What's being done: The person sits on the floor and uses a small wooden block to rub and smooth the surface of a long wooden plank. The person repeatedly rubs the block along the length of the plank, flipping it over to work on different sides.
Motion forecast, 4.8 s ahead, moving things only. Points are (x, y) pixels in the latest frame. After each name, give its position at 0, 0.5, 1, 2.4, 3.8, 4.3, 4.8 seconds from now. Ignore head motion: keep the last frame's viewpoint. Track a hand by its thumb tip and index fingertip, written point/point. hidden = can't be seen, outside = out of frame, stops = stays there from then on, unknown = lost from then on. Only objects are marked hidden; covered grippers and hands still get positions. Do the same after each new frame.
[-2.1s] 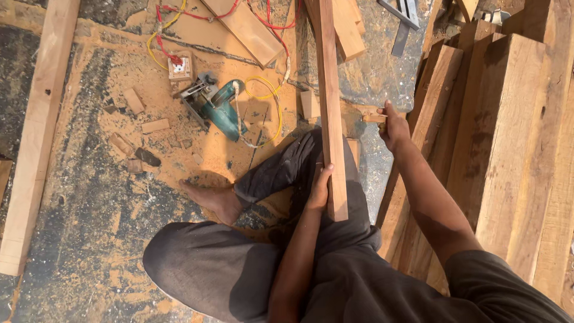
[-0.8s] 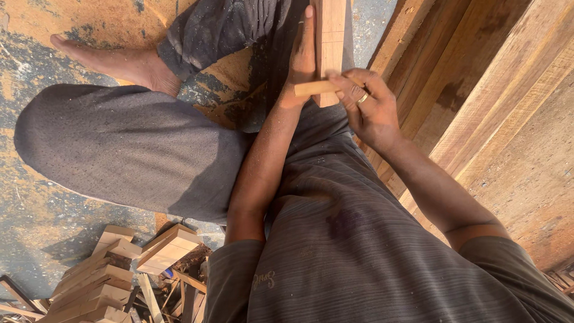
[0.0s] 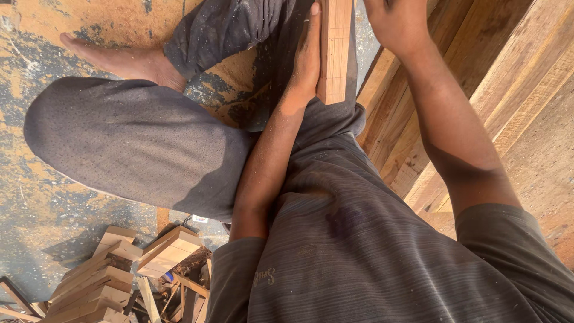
long reddish wooden plank: (336, 40) outside outside (300, 13) (304, 23) (300, 27) (334, 79)
small wooden block tool: hidden hidden hidden outside (197, 72) (358, 135) (431, 164)
left hand: (310, 18)/(328, 10) (370, 40)/(377, 42) outside outside outside outside outside

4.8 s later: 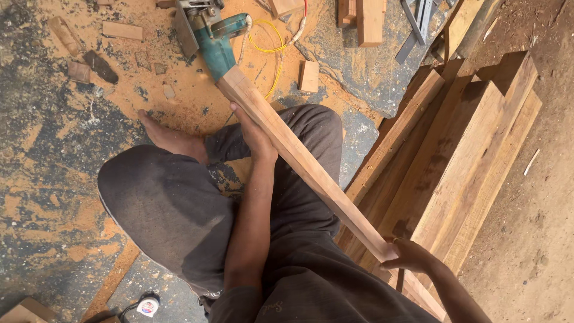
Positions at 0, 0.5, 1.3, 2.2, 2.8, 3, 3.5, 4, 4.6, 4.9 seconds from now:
long reddish wooden plank: (327, 190) (347, 100) (371, 102) outside stops
small wooden block tool: (400, 276) (387, 247) hidden (354, 4) (305, 120) (289, 114) (139, 90) (191, 114) (161, 122) (259, 140)
left hand: (231, 109)/(245, 100) (354, 151)/(354, 150) (379, 114)/(366, 108) (284, 133)/(284, 120) (251, 166)/(242, 139) (57, 204)/(38, 200) unknown
right hand: (379, 260)/(384, 239) (366, 232)/(363, 219) (355, 252)/(375, 249) outside (307, 96)/(308, 92) (285, 88)/(286, 87) (117, 77)/(123, 79) (173, 93)/(178, 98) (144, 92)/(140, 96) (231, 108)/(212, 95)

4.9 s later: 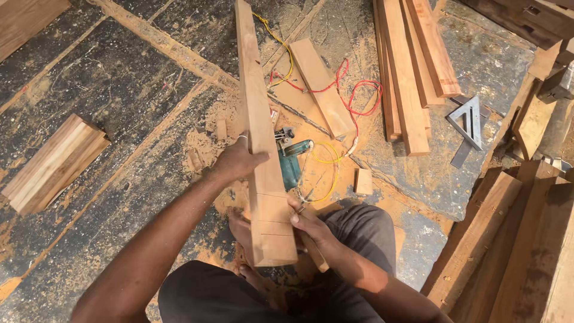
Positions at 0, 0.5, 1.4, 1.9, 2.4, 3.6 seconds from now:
long pale wooden plank: (258, 121) (311, 164) (357, 217) (325, 209) (340, 209) (348, 258)
small wooden block tool: (311, 247) (381, 285) (388, 257) (346, 281) (368, 291) (335, 279)
left hand: (268, 160)/(247, 140) (316, 194)/(333, 196) (340, 215)/(358, 215) (314, 225)/(334, 230) (333, 233)/(350, 234) (327, 228)/(344, 236)
right hand: (293, 216)/(278, 201) (358, 260)/(344, 257) (394, 267)/(390, 261) (343, 285)/(343, 281) (366, 297)/(367, 290) (349, 287)/(343, 275)

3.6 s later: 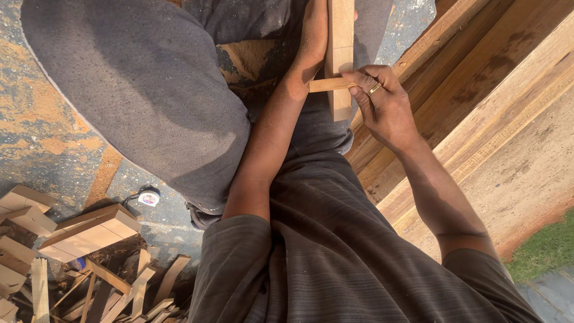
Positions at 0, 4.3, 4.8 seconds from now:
long pale wooden plank: (341, 40) (348, 52) (418, 19)
small wooden block tool: (332, 84) hidden (452, 102)
left hand: outside/(348, 7) (332, 12)/(351, 26) outside

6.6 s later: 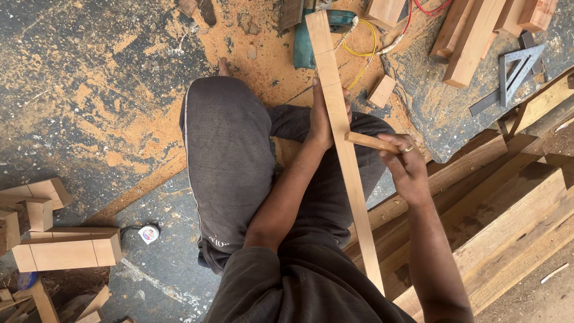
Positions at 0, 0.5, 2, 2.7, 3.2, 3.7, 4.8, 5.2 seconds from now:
long pale wooden plank: (347, 157) (339, 148) (334, 140) (335, 147) (341, 141) (340, 145) (348, 153) (458, 138)
small wooden block tool: (372, 142) (329, 125) (317, 99) (321, 111) (364, 176) (400, 229) (420, 285) (498, 160)
left hand: (315, 85)/(344, 94) (307, 73)/(339, 71) (295, 67)/(330, 71) (313, 73)/(332, 71) (305, 65)/(334, 76) (301, 68)/(334, 75) (316, 75)/(339, 77) (320, 120)/(367, 135)
right hand: (382, 152)/(381, 138) (348, 125)/(338, 116) (306, 112)/(325, 89) (306, 116)/(325, 87) unknown

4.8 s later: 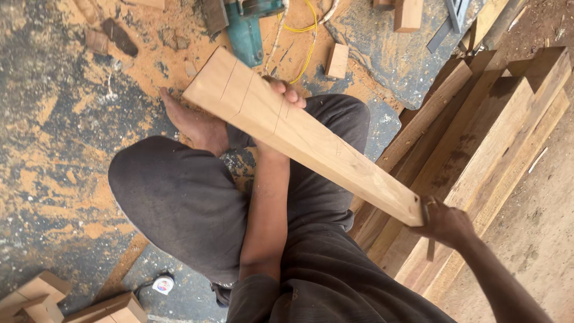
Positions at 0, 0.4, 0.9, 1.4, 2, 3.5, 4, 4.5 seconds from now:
long pale wooden plank: (318, 151) (422, 109) (352, 22) (349, 50) (333, 136) (334, 142) (325, 168) (329, 154)
small wooden block tool: (431, 244) (472, 101) outside (383, 117) (349, 156) (334, 162) (329, 147) (348, 126)
left hand: (248, 97)/(273, 91) (261, 173)/(320, 163) (338, 149)/(324, 120) (347, 112)/(335, 99) (322, 130)/(328, 129) (320, 129)/(333, 135) (318, 131)/(329, 138) (315, 126)/(326, 130)
right hand: (410, 230)/(421, 197) (479, 61)/(487, 41) outside (400, 106)/(389, 108) (362, 167)/(360, 152) (326, 165)/(343, 147) (321, 168)/(338, 152) (323, 132)/(334, 131)

